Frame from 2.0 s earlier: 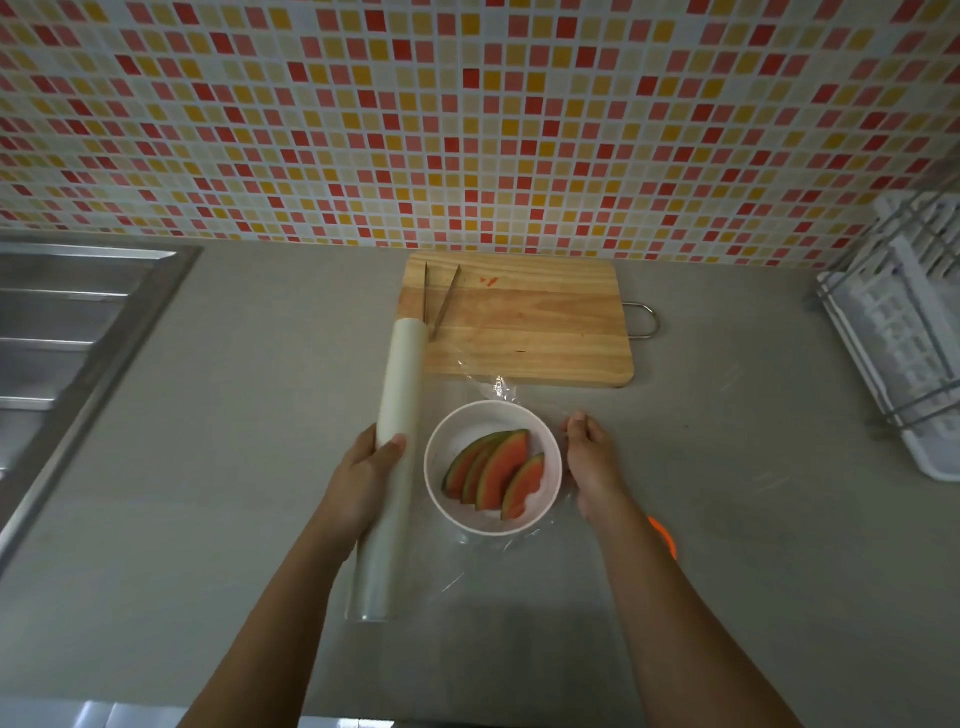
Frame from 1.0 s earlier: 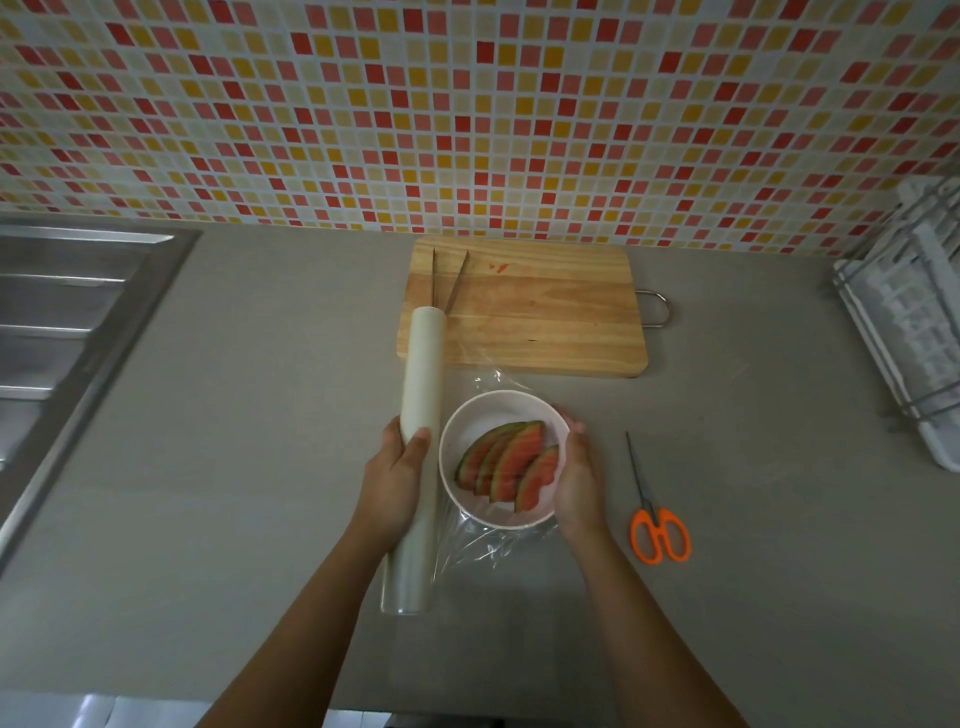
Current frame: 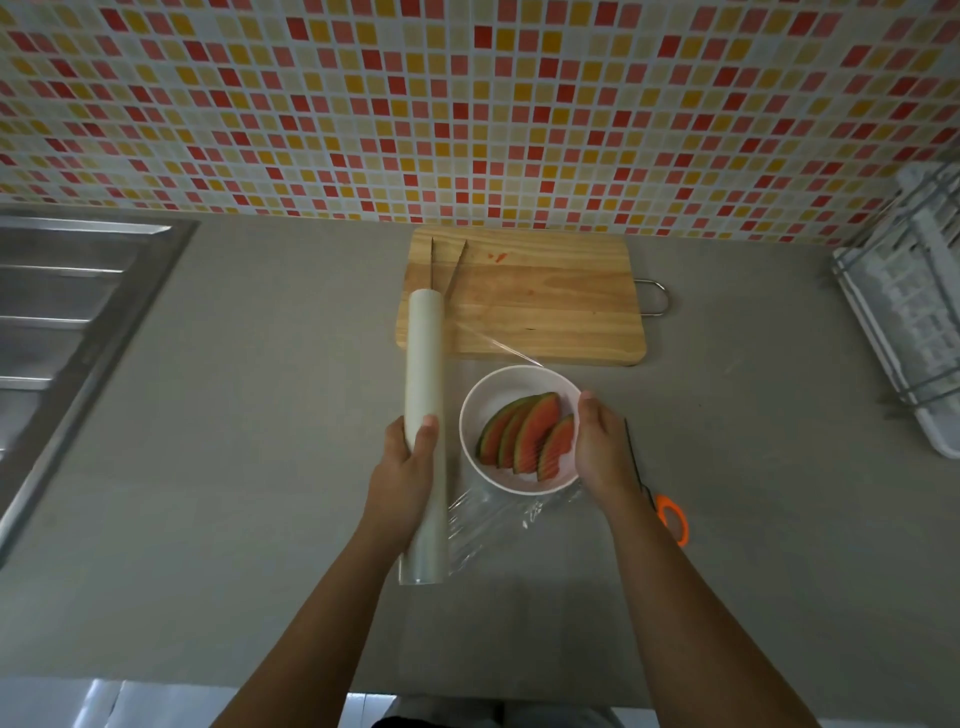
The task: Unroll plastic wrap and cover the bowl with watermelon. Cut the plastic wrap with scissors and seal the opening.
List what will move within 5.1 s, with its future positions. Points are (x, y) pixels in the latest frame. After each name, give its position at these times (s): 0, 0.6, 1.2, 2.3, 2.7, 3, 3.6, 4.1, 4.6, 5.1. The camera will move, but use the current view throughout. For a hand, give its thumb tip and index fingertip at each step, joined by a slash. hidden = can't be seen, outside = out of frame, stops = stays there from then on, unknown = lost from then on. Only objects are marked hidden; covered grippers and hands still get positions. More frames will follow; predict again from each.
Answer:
roll of plastic wrap: (425, 434) (423, 423) (421, 420) (420, 415) (419, 416) (419, 415) (417, 420) stops
orange-handled scissors: (653, 498) (653, 498) (653, 498) (653, 498) (646, 501) (646, 506) (471, 622) outside (405, 666) (415, 624)
left hand: (432, 417)/(419, 422) (429, 434)/(417, 460) (437, 478)/(419, 476) (412, 480)/(423, 495) (410, 480)/(422, 499) (407, 482)/(419, 504) (401, 481)/(416, 510) (404, 484)/(409, 516) (403, 482)/(412, 507) (403, 480)/(396, 521)
right hand: (591, 393)/(561, 417) (593, 393)/(571, 397) (594, 395)/(563, 414) (622, 388)/(589, 417) (654, 503)/(676, 488) (652, 510)/(673, 512) (467, 622)/(472, 587) (415, 697)/(421, 685) (401, 633)/(415, 629) (415, 589)/(430, 607)

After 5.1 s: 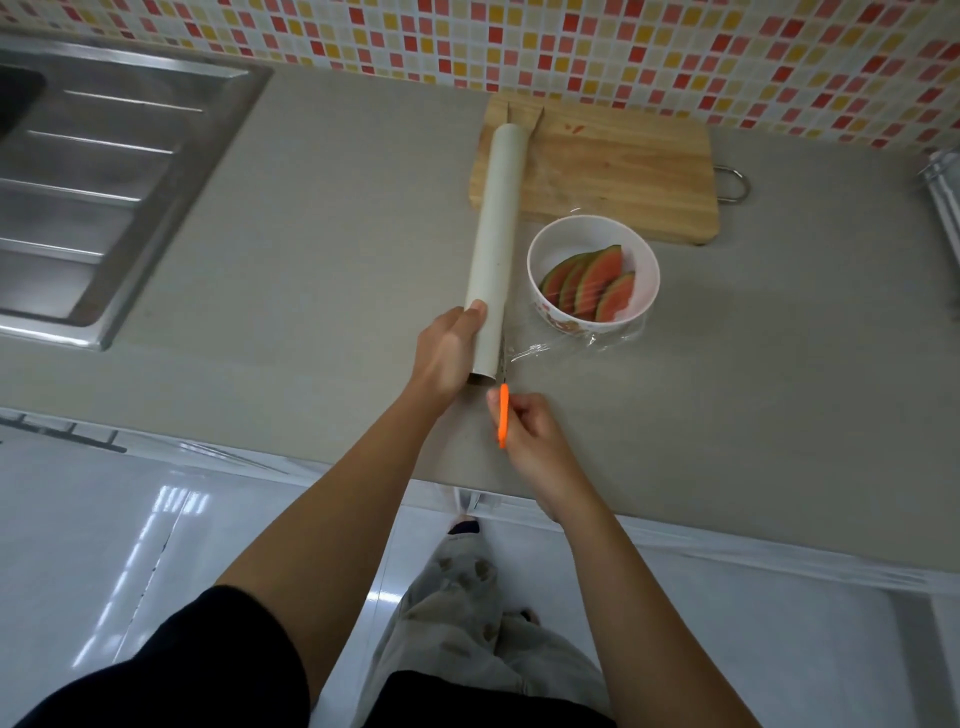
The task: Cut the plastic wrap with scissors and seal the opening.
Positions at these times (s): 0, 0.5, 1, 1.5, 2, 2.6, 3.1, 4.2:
roll of plastic wrap: (495, 248) (494, 249) (490, 256) (482, 271) (467, 264) (468, 290) (464, 287) (429, 288)
orange-handled scissors: (504, 386) (505, 348) (507, 308) (500, 294) (483, 298) (497, 282) (487, 258) (464, 216)
left hand: (479, 304)/(470, 339) (477, 306)/(471, 340) (475, 312)/(479, 343) (462, 328)/(470, 358) (446, 321)/(459, 347) (441, 341)/(449, 373) (439, 337)/(449, 369) (399, 333)/(407, 368)
right hand: (489, 389)/(497, 414) (493, 353)/(501, 373) (495, 312)/(495, 334) (490, 297)/(498, 328) (474, 305)/(480, 348) (493, 291)/(494, 313) (477, 262)/(480, 303) (457, 212)/(468, 255)

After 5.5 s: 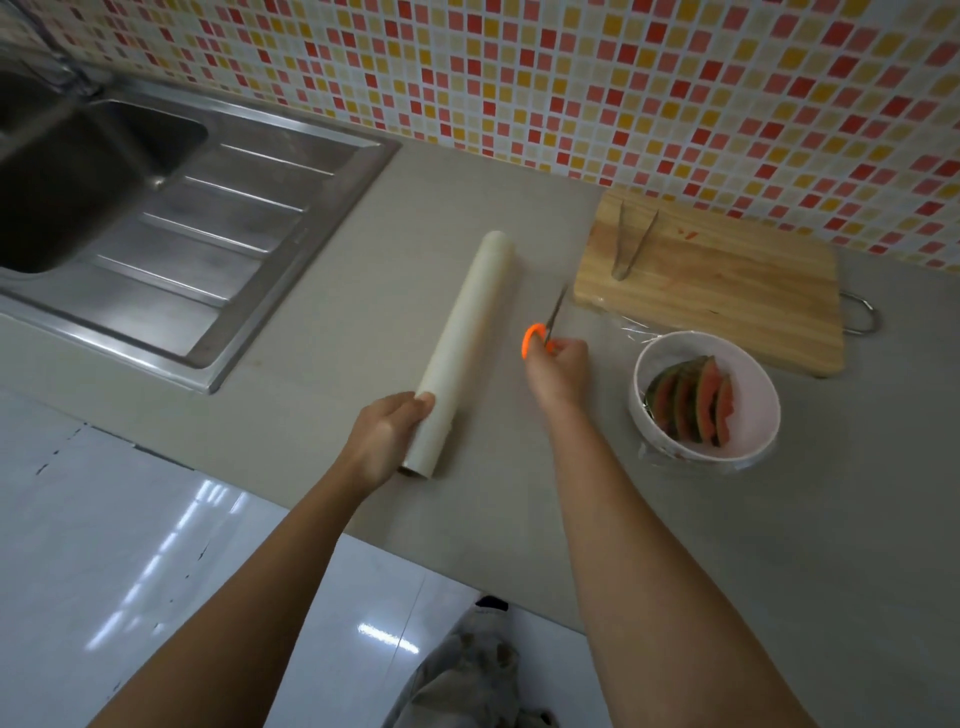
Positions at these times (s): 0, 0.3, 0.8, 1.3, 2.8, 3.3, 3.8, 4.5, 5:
roll of plastic wrap: (459, 351) (427, 317) (430, 313) (412, 320) stops
orange-handled scissors: (546, 327) (483, 371) stops
left hand: (428, 397)/(432, 426) (407, 353)/(396, 372) (409, 360)/(371, 331) (585, 306)/(583, 341) (617, 328)/(619, 359) (622, 319)/(625, 349) (616, 344)/(631, 349) (625, 365)/(647, 349) (618, 372)/(642, 359)
right hand: (533, 327)/(536, 354) (478, 374)/(496, 372) (459, 371)/(495, 364) (785, 302)/(765, 320) (730, 339)/(718, 361) (754, 321)/(729, 327) (724, 360)/(710, 356) (727, 371)/(697, 346) (752, 357)/(700, 359)

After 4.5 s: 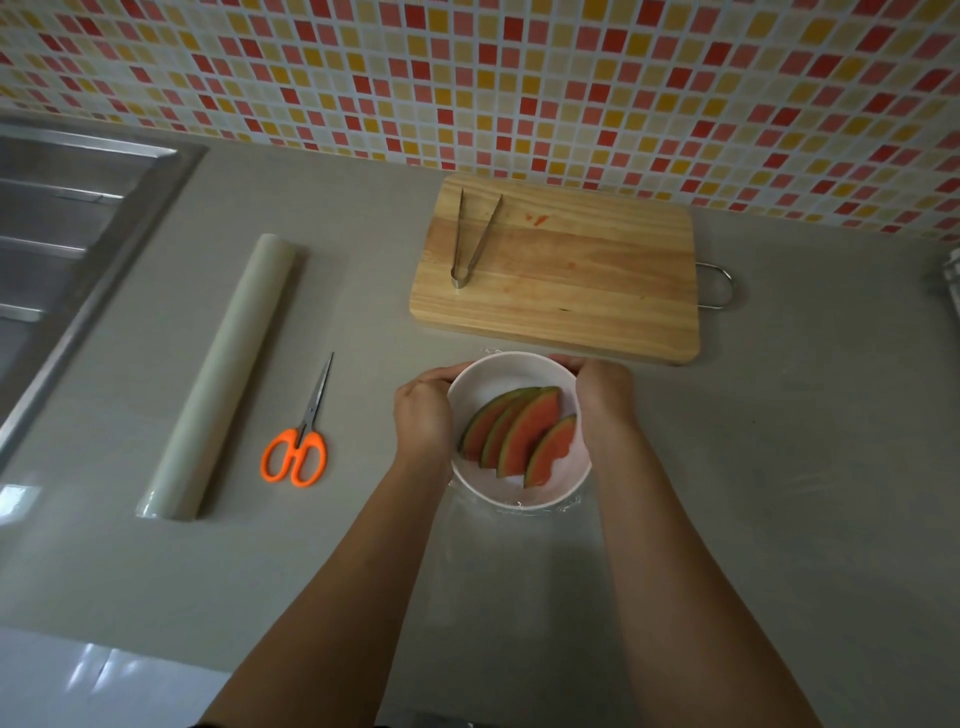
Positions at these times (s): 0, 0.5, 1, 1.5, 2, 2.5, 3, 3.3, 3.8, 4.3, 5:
white bowl of watermelon slices: (519, 429) (519, 429) (519, 429) (521, 432) (521, 432) (521, 430) (525, 434) (527, 448) (519, 451) (515, 434) (515, 432)
left hand: (464, 392)/(485, 371) (457, 402)/(480, 383) (411, 377)/(433, 354) (443, 372)/(485, 363) (436, 341)/(458, 340) (467, 337)/(513, 374) (493, 334)/(508, 389) (503, 365)/(529, 393) (485, 375)/(522, 370) (455, 350)/(477, 365) (449, 366)/(473, 345)
right hand: (578, 378)/(540, 359) (596, 363)/(547, 371) (649, 373)/(611, 355) (621, 371)/(551, 374) (629, 346)/(579, 359) (599, 349)/(538, 384) (604, 368)/(543, 390) (596, 375)/(535, 394) (619, 364)/(545, 427) (583, 344)/(555, 411) (602, 357)/(538, 347)

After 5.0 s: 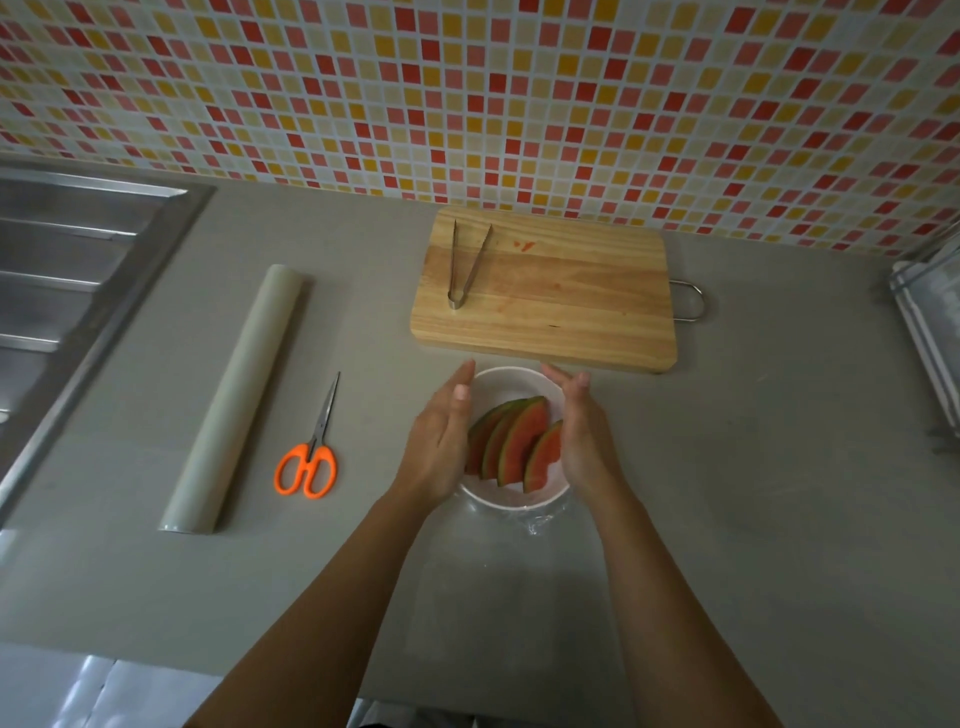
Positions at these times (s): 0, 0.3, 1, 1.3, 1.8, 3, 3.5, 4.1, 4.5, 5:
white bowl of watermelon slices: (513, 437) (513, 438) (522, 433) (536, 423) (532, 415) (524, 409) (518, 409) (511, 448) stops
left hand: (451, 378)/(471, 360) (399, 374)/(426, 358) (423, 380)/(454, 396) (456, 356)/(479, 364) (436, 380)/(472, 398) (389, 415)/(431, 418) (447, 413)/(477, 414) (423, 402)/(442, 414) (477, 354)/(495, 388) (489, 375)/(494, 395)
right hand: (588, 363)/(531, 359) (624, 355)/(547, 375) (632, 344)/(593, 367) (659, 380)/(618, 401) (647, 376)/(606, 375) (611, 361)/(582, 357) (595, 377)/(562, 397) (584, 404)/(552, 430) (569, 364)/(540, 393) (529, 389)/(534, 392)

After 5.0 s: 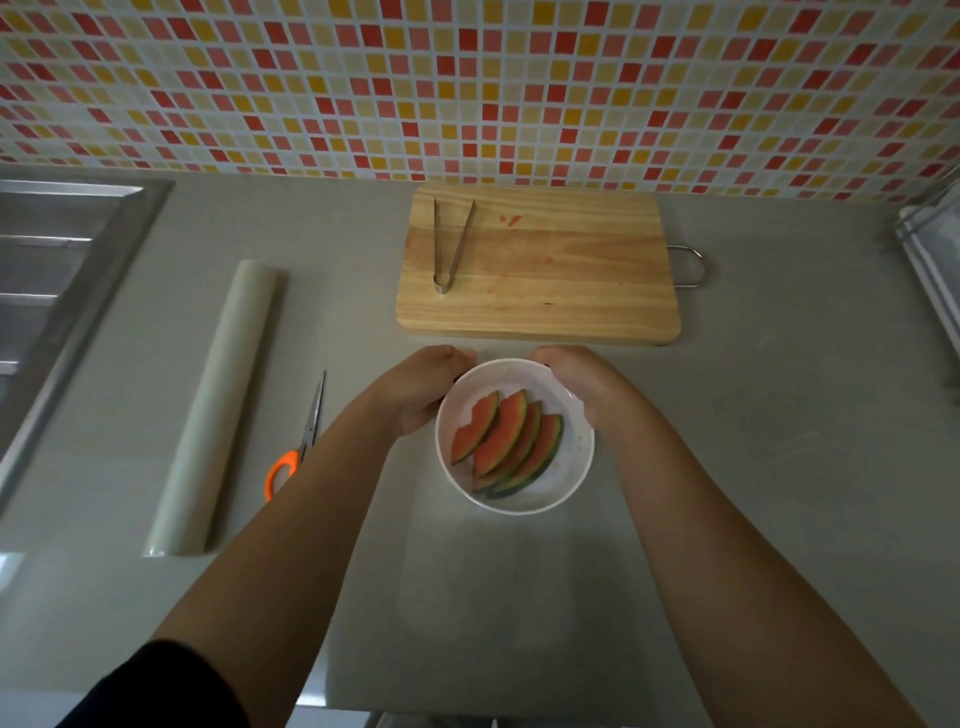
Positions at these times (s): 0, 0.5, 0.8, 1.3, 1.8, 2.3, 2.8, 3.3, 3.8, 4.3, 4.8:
left hand: (483, 361)/(491, 383) (470, 340)/(489, 371) (478, 343)/(482, 367) (466, 333)/(473, 363) (463, 358)/(474, 366) (459, 375)/(487, 363) (430, 354)/(457, 351) (455, 333)/(519, 378) (462, 330)/(516, 381) (459, 330)/(513, 381) (374, 407)/(427, 399)
right hand: (527, 373)/(533, 376) (506, 352)/(505, 372) (518, 341)/(511, 364) (521, 355)/(535, 341) (524, 358)/(545, 343) (541, 372)/(530, 343) (624, 340)/(596, 323) (590, 345)/(518, 375) (560, 327)/(502, 367) (550, 330)/(522, 401) (646, 377)/(583, 369)

